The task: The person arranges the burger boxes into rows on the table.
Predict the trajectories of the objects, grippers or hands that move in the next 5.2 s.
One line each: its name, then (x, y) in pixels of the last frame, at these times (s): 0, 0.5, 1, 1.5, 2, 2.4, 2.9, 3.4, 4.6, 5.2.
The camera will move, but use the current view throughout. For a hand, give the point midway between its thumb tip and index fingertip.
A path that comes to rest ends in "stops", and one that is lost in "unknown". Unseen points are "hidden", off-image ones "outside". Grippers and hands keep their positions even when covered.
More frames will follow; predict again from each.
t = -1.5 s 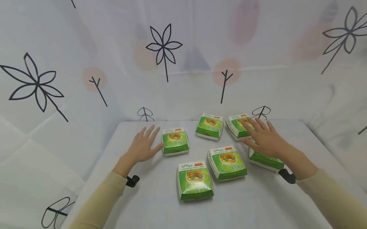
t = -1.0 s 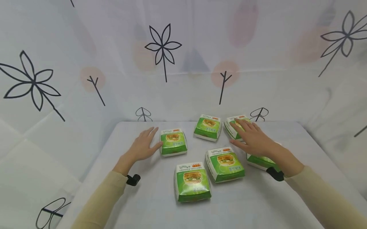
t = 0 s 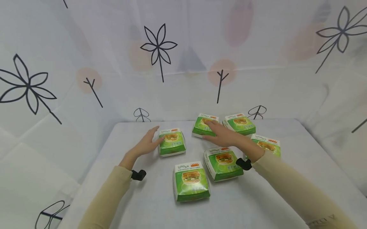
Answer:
left hand: (166, 132) (168, 131) (169, 131) (170, 132) (169, 134) (169, 133) (169, 137) stops
right hand: (209, 129) (197, 133) (189, 140) (187, 142) (187, 141) (189, 141) (188, 140) (191, 141) (191, 140) (188, 143)

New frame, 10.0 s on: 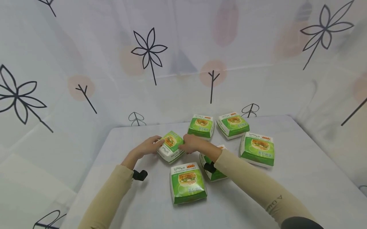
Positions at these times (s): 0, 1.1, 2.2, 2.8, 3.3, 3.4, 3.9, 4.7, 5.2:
green and white burger box: (171, 146) (171, 147) (172, 147) (171, 147) (171, 146) (171, 146) (170, 143) (167, 134) (165, 128)
left hand: (168, 141) (166, 141) (166, 147) (166, 145) (166, 145) (166, 145) (165, 141) (163, 131) (162, 127)
right hand: (186, 146) (187, 142) (186, 141) (185, 147) (185, 146) (185, 146) (184, 142) (181, 134) (178, 129)

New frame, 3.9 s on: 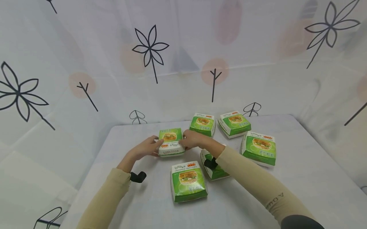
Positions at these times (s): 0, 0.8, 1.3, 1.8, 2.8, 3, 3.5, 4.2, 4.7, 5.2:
green and white burger box: (171, 142) (168, 132) (166, 127) stops
left hand: (166, 140) (164, 130) (163, 125) (160, 127) (156, 126) (152, 129) (161, 147) (182, 171) (182, 168) (179, 167)
right hand: (185, 141) (182, 132) (179, 127) (179, 127) (180, 126) (182, 128) (188, 144) (195, 162) (197, 168) (197, 167)

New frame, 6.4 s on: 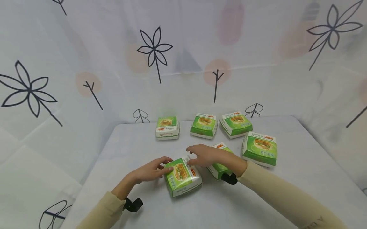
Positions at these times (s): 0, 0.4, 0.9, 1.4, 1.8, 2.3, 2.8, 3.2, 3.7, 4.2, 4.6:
green and white burger box: (182, 176) (179, 173) (178, 173) (180, 173) (179, 172) (179, 171) (179, 171) (178, 170) (175, 166) (167, 159) (164, 158)
left hand: (179, 166) (179, 161) (174, 163) (176, 164) (173, 166) (174, 161) (173, 163) (174, 161) (170, 158) (163, 150) (160, 149)
right hand: (192, 158) (194, 165) (189, 159) (193, 166) (191, 160) (194, 166) (195, 164) (195, 166) (190, 162) (183, 156) (179, 154)

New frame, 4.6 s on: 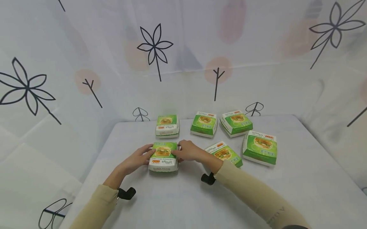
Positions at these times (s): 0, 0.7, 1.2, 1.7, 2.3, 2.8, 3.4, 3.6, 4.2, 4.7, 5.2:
left hand: (160, 148) (155, 142) (181, 127) (192, 118) (199, 118) (200, 122) (198, 122) (197, 121) (199, 123) (200, 126) (199, 127)
right hand: (179, 153) (185, 151) (209, 130) (218, 118) (218, 114) (216, 119) (217, 123) (216, 120) (217, 122) (216, 124) (218, 118)

